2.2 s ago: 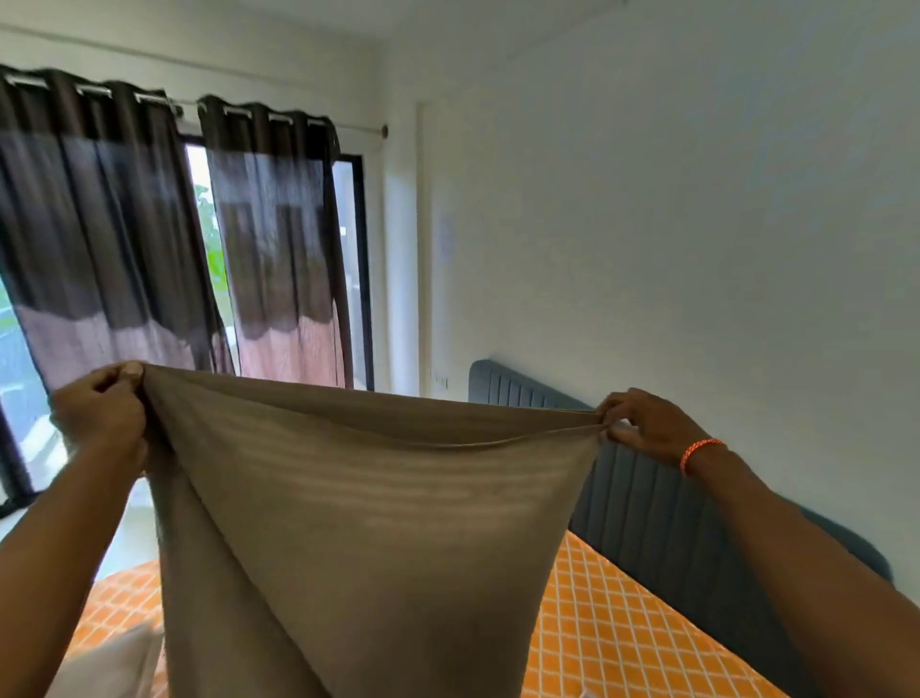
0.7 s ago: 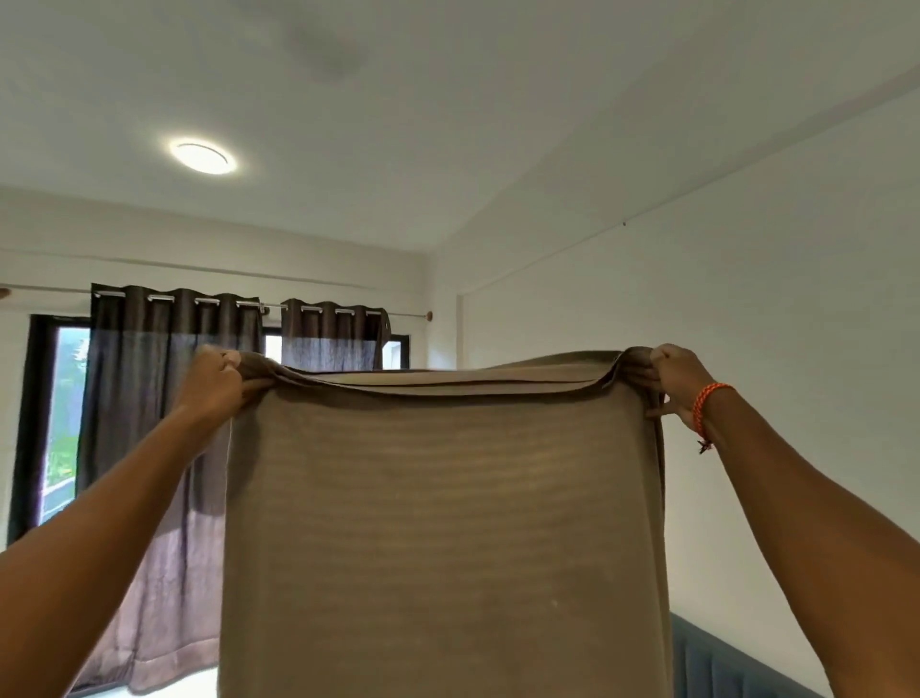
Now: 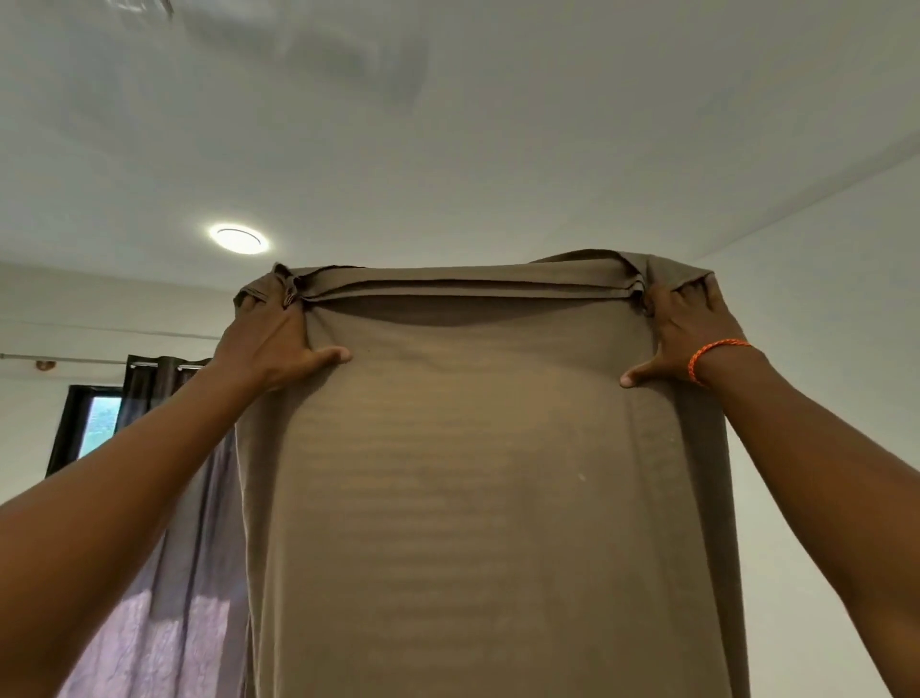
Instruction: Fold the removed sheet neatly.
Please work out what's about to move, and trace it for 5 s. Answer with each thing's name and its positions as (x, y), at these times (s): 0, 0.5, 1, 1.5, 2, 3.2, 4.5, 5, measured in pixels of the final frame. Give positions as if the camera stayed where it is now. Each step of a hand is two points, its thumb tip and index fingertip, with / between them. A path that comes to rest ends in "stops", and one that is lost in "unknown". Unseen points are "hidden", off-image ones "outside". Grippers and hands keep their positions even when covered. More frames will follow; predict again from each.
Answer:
taupe bed sheet: (486, 482) (509, 435) (520, 401) (530, 318) (579, 228) hidden hidden (583, 363)
left hand: (350, 344)/(294, 296) (365, 341)/(289, 219) (354, 290)/(254, 147) (334, 176)/outside outside unknown
right hand: (619, 386)/(656, 294) (664, 326)/(707, 228) (696, 267)/(755, 159) (737, 190)/(834, 44) (862, 25)/outside unknown

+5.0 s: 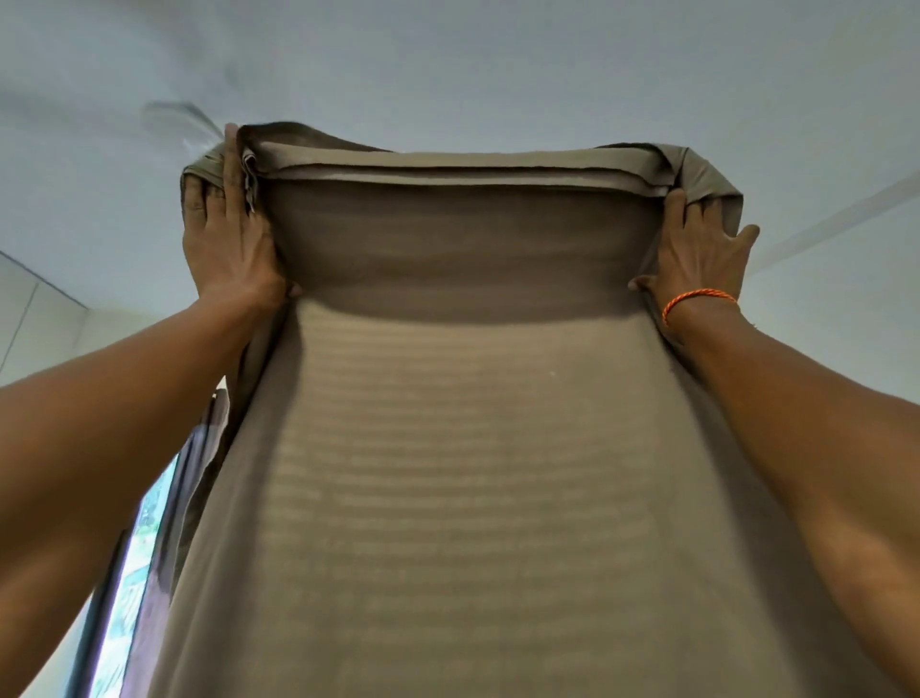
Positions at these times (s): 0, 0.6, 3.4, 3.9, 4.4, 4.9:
taupe bed sheet: (474, 432) (443, 482) outside hidden hidden hidden
left hand: (301, 277)/(250, 144) (316, 346)/(299, 268) unknown
right hand: (633, 291)/(687, 199) (561, 370)/(588, 309) outside unknown

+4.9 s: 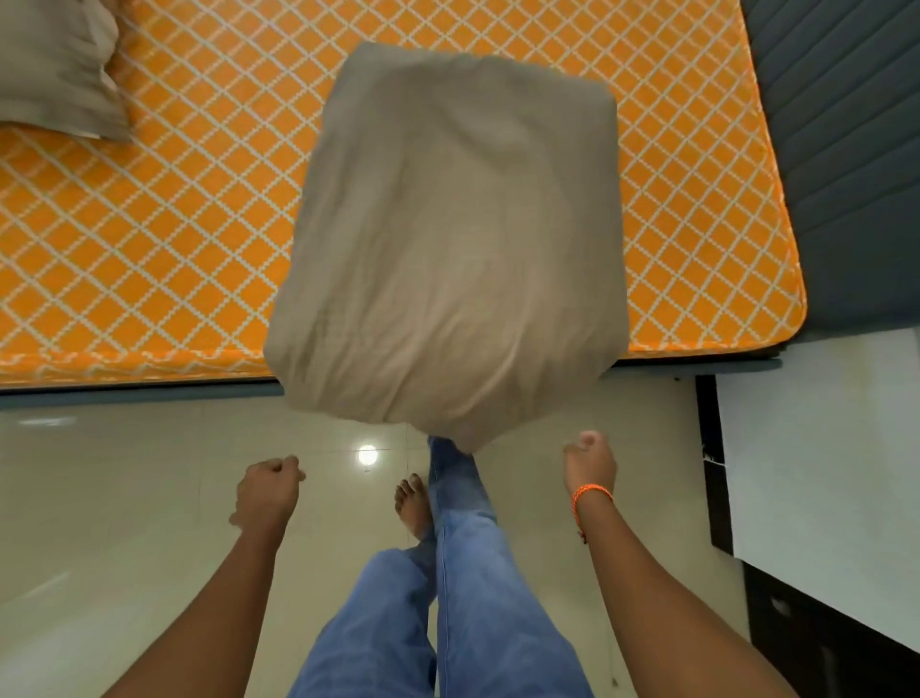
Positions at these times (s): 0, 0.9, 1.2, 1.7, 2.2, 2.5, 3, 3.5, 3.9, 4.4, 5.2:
taupe bed sheet: (457, 245) (471, 218) (470, 213) (468, 232) (465, 276) (471, 189) outside outside outside outside (456, 153)
left hand: (291, 464)/(304, 482) (353, 237)/(334, 260) (395, 255)/(392, 260) (378, 251)/(369, 246) (305, 197)/(313, 180) outside outside outside outside outside/(302, 1) (326, 200)/(302, 203)
right hand: (569, 452)/(579, 444) (599, 256)/(603, 279) (538, 255)/(541, 265) (546, 267)/(558, 258) (633, 194)/(630, 183) outside outside outside outside (640, 21)/(625, 16) (587, 207)/(598, 208)

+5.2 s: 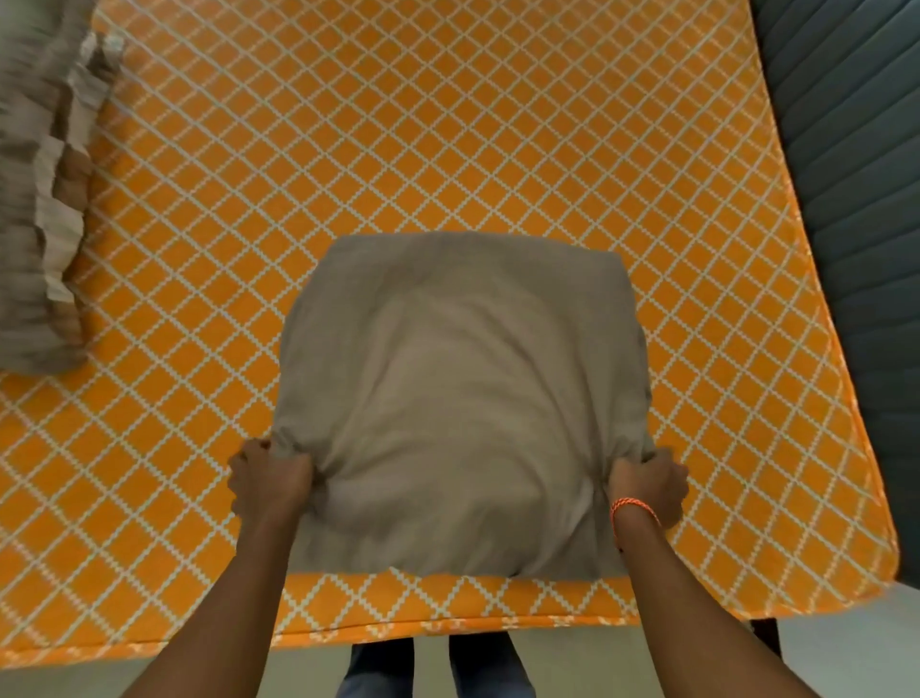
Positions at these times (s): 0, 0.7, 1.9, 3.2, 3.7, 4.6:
taupe bed sheet: (463, 406) (458, 391) (440, 389) (450, 395) stops
left hand: (302, 463)/(274, 458) (367, 384)/(367, 373) (293, 345)/(288, 344) (404, 399)/(386, 349) (366, 355)/(337, 322) (375, 348)/(349, 315)
right hand: (626, 464)/(638, 460) (558, 379)/(581, 372) (602, 359)/(606, 343) (531, 413)/(549, 375) (535, 361)/(564, 346) (531, 357)/(549, 329)

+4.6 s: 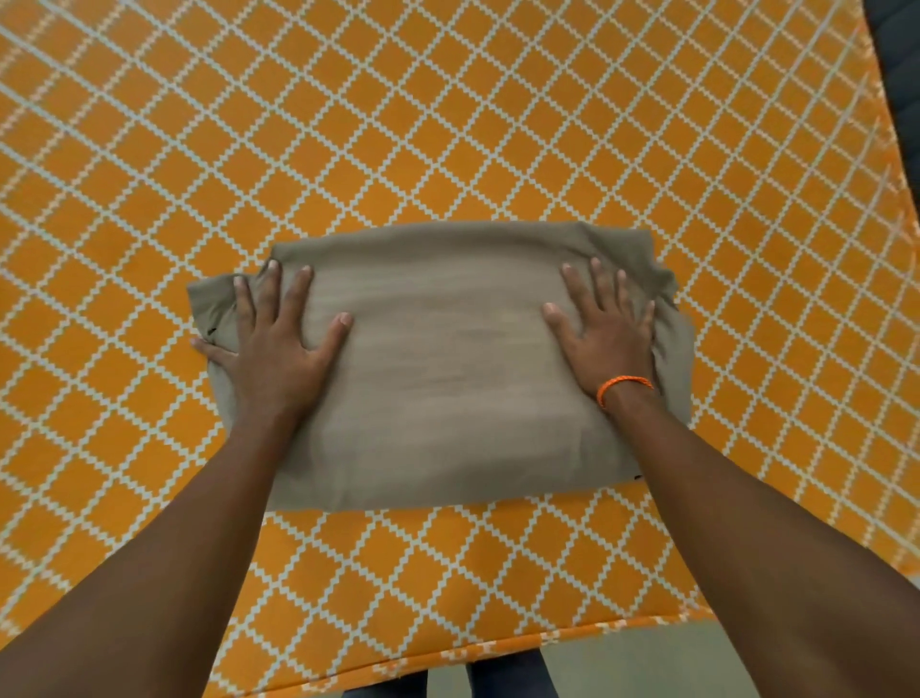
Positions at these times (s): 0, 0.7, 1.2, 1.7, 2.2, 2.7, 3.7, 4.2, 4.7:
taupe bed sheet: (448, 363) (451, 366) (451, 371) (448, 371) (452, 421) outside hidden hidden hidden
left hand: (340, 314)/(298, 269) (389, 396)/(378, 346) (287, 347)/(239, 326) (307, 339)/(259, 352) (277, 379)/(302, 380) outside unknown
right hand: (554, 306)/(575, 267) (421, 397)/(419, 349) (608, 375)/(633, 338) (583, 343)/(636, 319) (607, 382)/(612, 370) (884, 617)/(879, 528) unknown

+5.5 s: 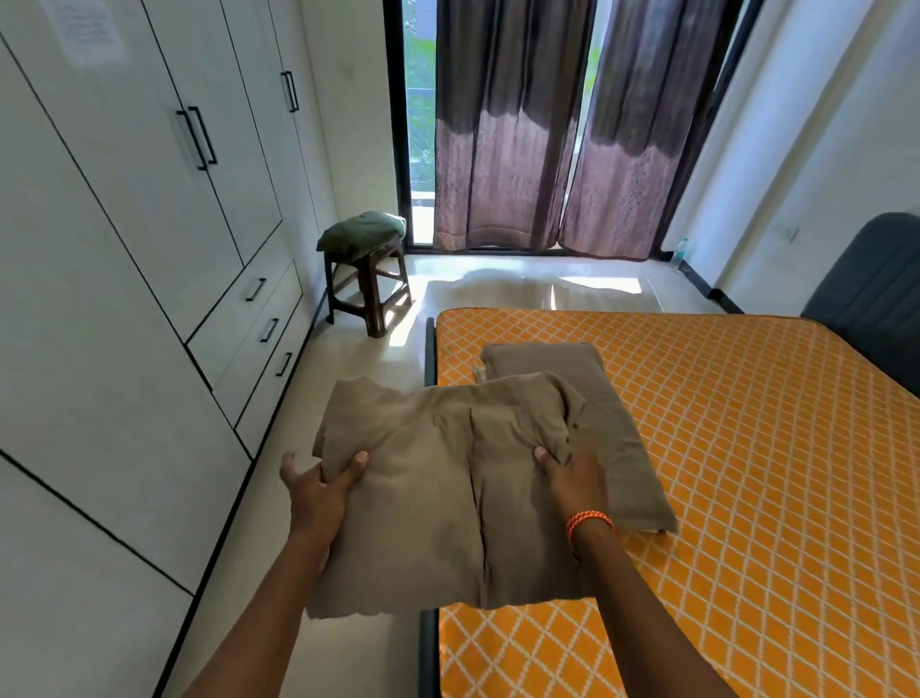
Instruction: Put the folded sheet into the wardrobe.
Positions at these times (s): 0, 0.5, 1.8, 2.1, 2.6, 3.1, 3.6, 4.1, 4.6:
taupe bed sheet: (453, 496) (304, 395) (272, 204) (250, 183) (237, 167) (234, 171) (265, 175) (328, 170) (346, 163)
white wardrobe door with black handle: (220, 108) (220, 108) (220, 108) (220, 108) (220, 108) (192, 35) (222, 55) (274, 62) (297, 65)
left hand: (367, 452)/(333, 447) (253, 369)/(224, 356) (235, 185)/(229, 193) (233, 163)/(214, 169) (244, 153)/(217, 153) (242, 151)/(213, 154) (266, 158)/(247, 157) (331, 155)/(318, 159) (339, 145)/(327, 151)
right hand: (538, 447)/(567, 434) (374, 362)/(397, 346) (305, 183)/(304, 175) (259, 162)/(255, 158) (219, 153)/(211, 135) (219, 160)/(208, 155) (252, 163)/(242, 156) (324, 157)/(313, 145) (352, 149)/(348, 146)

